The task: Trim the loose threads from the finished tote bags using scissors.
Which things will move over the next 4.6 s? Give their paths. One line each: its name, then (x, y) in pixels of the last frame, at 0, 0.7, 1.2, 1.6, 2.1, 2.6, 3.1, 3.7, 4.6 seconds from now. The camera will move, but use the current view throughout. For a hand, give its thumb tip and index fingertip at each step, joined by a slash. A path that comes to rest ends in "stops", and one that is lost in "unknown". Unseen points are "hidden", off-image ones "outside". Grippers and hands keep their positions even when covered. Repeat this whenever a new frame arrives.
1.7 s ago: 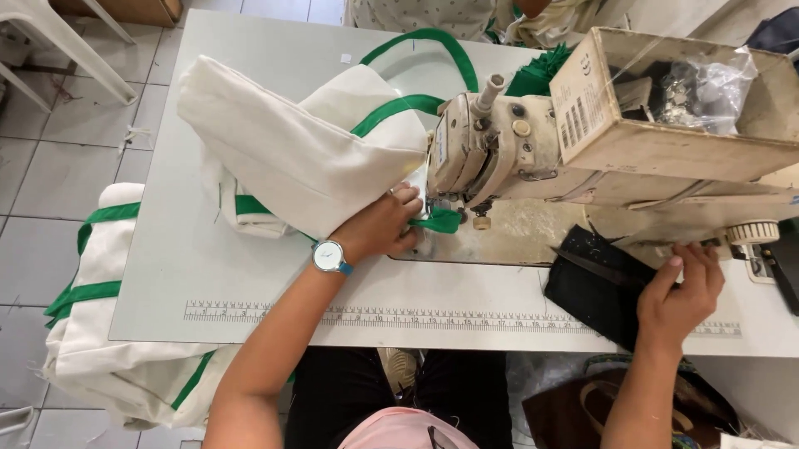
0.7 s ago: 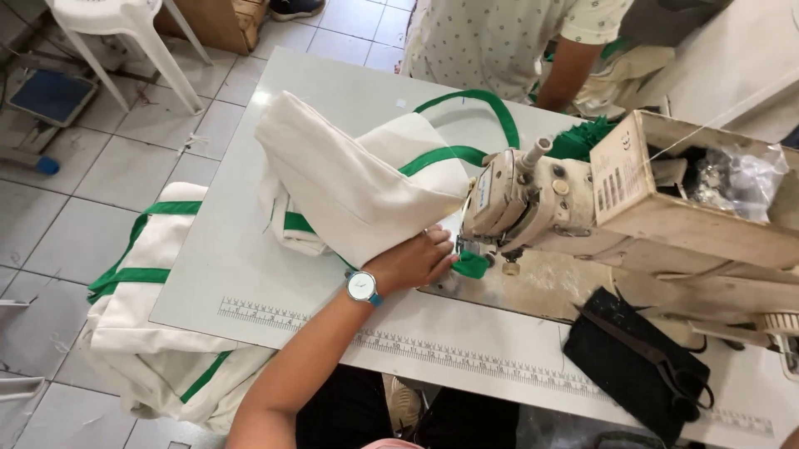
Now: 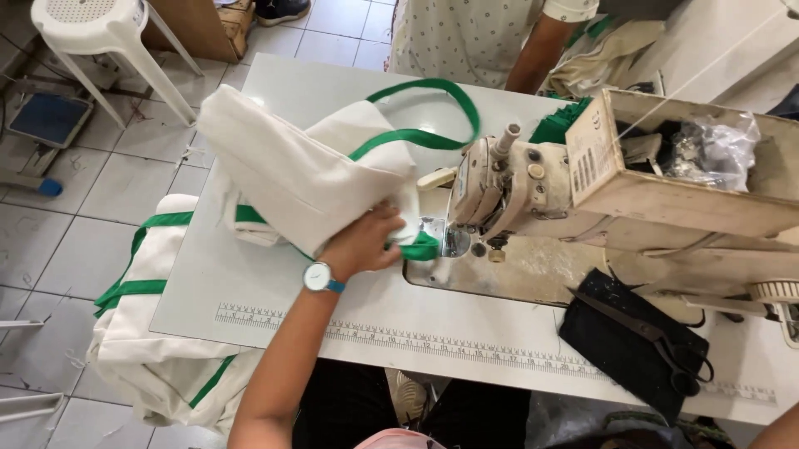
white tote bag with green handles: (312, 175) (267, 229) (270, 230) (270, 227) (269, 227) (270, 224) (263, 225) (259, 211) (101, 420)
large black scissors: (654, 335) (656, 338) (630, 358) (504, 353) (461, 330) (460, 329) (479, 335) (614, 314) (619, 351)
left hand: (395, 249)/(399, 232) (370, 266)/(377, 269) (380, 278)/(384, 278) (398, 267)/(393, 274) (393, 265)/(397, 265) (400, 269)/(400, 266) (399, 263)/(408, 261) (383, 220)/(386, 212) outside

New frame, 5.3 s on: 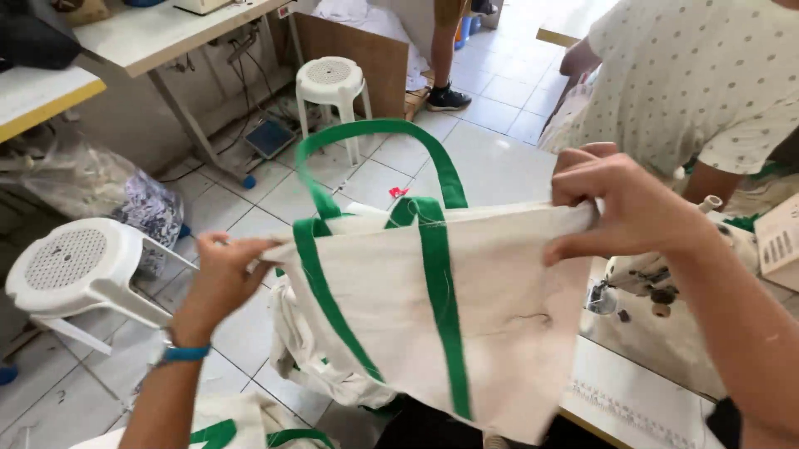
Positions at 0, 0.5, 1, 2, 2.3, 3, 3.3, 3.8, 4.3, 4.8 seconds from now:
white tote bag with green handles: (431, 306) (445, 141) (449, 232) (417, 247) (417, 247) (417, 247) (417, 247) (407, 247) (414, 250) (407, 277)
large black scissors: (759, 402) (759, 402) (759, 402) (745, 386) (757, 402) (606, 408) (525, 357) (593, 364) (565, 340) (561, 289)
left hand: (279, 261)/(284, 245) (318, 189)/(321, 190) (433, 329)/(429, 325) (470, 408)/(451, 418) (433, 411)/(423, 428) (449, 410)/(451, 425) (454, 416)/(454, 427) (482, 312)/(472, 312) (487, 327)/(478, 341) (473, 242)/(466, 242)
right hand: (548, 243)/(559, 224) (586, 182)/(616, 139) (526, 290)/(537, 286) (698, 414)/(704, 399) outside (572, 424)/(584, 418) (479, 381)/(497, 380) (557, 364)/(566, 370) (524, 346)/(538, 345) (514, 291)/(529, 294)

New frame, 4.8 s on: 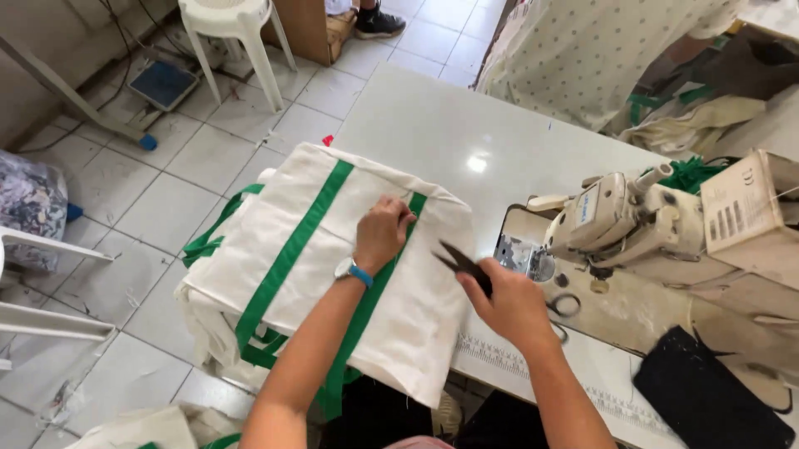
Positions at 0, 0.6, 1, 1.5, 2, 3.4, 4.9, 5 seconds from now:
white tote bag with green handles: (340, 268) (344, 289) (351, 291) (356, 288) (351, 292) stops
large black scissors: (509, 289) (479, 263) (491, 259) (483, 245) (481, 250) (445, 235) (428, 237) (419, 237)
left hand: (413, 216)/(405, 217) (420, 218)/(411, 215) (415, 214)/(413, 215) (419, 221)/(418, 222) (370, 210)/(360, 202) (328, 190)/(335, 195) (162, 253)/(172, 258) (205, 264)/(200, 251)
right hand: (459, 279)/(475, 277) (445, 236)/(457, 243) (449, 243)/(459, 236) (444, 231)/(454, 230) (444, 232)/(456, 234) (404, 212)/(417, 215) (397, 197)/(408, 208) (385, 201)/(399, 208)

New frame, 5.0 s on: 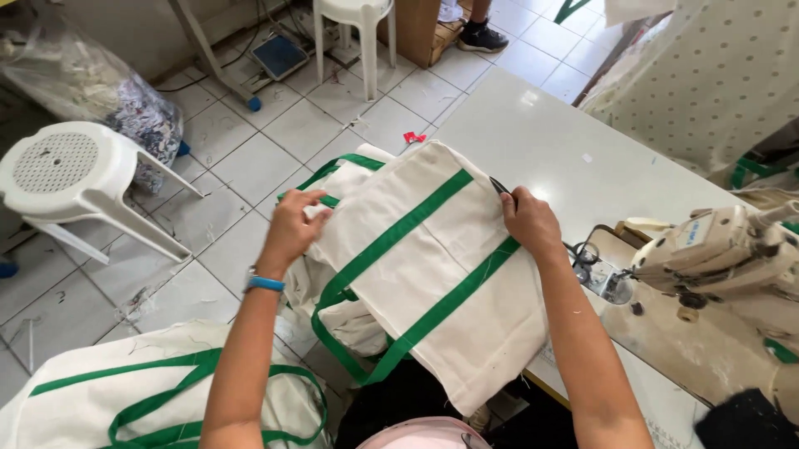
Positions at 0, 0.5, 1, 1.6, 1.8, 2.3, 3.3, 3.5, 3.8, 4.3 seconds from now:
white tote bag with green handles: (431, 268) (445, 271) (455, 265) (452, 258) (449, 254) (439, 254) (432, 252) (433, 250) (439, 240) (434, 237)
large black scissors: (541, 232) (417, 230) (468, 216) (462, 196) (471, 197) (591, 266) (567, 280) (562, 274) (572, 280) (621, 331)
left hand: (328, 210)/(326, 198) (345, 208)/(344, 209) (388, 185)/(382, 174) (402, 160)/(400, 164) (401, 156)/(400, 159) (506, 253)/(512, 232) (497, 219)/(496, 220) (502, 221)/(498, 222) (481, 190)/(479, 203) (558, 301)/(553, 273)
right hand: (500, 195)/(507, 206) (373, 222)/(385, 224) (421, 189)/(431, 195) (418, 176)/(433, 180) (429, 173)/(441, 182) (548, 225)/(554, 235) (522, 248)/(539, 251) (518, 239)/(535, 246) (540, 237)/(544, 250) (601, 283)/(588, 302)

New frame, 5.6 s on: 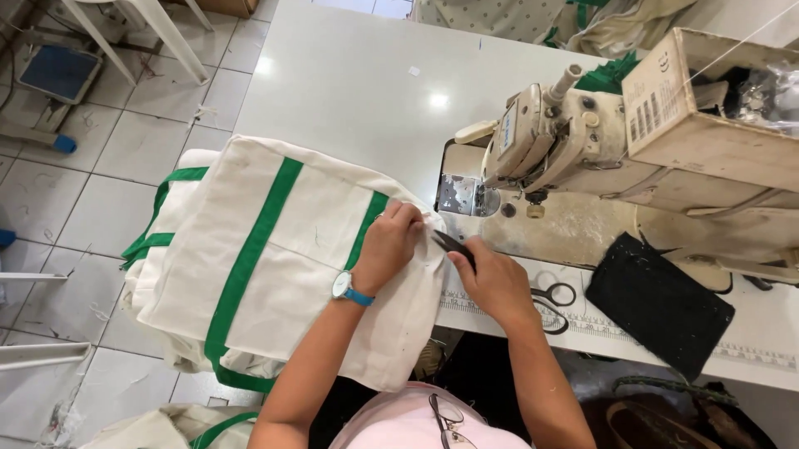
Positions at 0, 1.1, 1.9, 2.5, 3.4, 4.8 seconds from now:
large black scissors: (503, 278) (509, 277) (510, 278) (508, 278) (503, 271) (572, 285)
left hand: (421, 224)/(418, 224) (425, 232)/(426, 223) (423, 238)/(419, 235) (420, 238)/(419, 231) (393, 214)/(394, 214) (428, 328)/(429, 286)
right hand: (453, 253)/(467, 262) (452, 256)/(468, 257) (452, 260)/(469, 263) (450, 260)/(467, 262) (440, 248)/(457, 248) (525, 246)/(536, 253)

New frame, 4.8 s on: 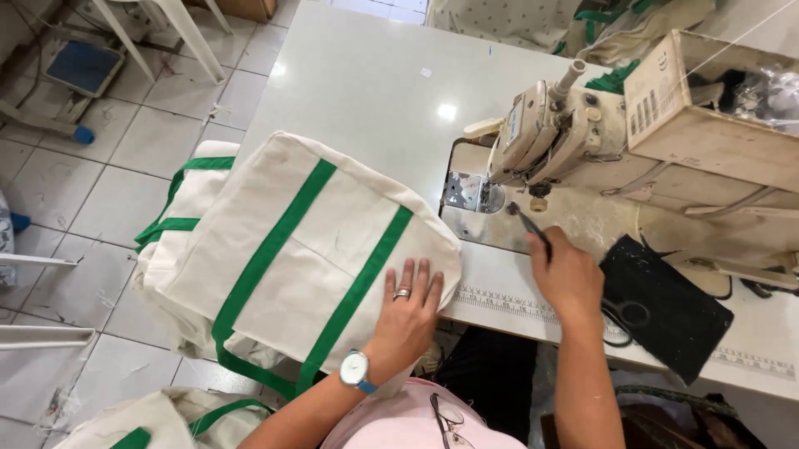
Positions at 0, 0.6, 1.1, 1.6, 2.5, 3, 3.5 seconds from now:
white tote bag with green handles: (312, 256) (179, 192) (339, 233) (347, 222) (356, 228) (355, 213) (355, 222)
large black scissors: (577, 277) (574, 285) (612, 296) (571, 283) (358, 184) (323, 168) (356, 141)
left hand: (434, 313)/(437, 272) outside (161, 168)/(145, 142) (244, 175)/(239, 192) (250, 166)/(247, 177) (244, 164)/(245, 174) outside
right hand: (532, 237)/(542, 246) (537, 238)/(542, 244) (578, 254)/(583, 272) (535, 248)/(543, 253) (303, 190)/(320, 187) (262, 175)/(283, 173) (309, 118)/(318, 137)

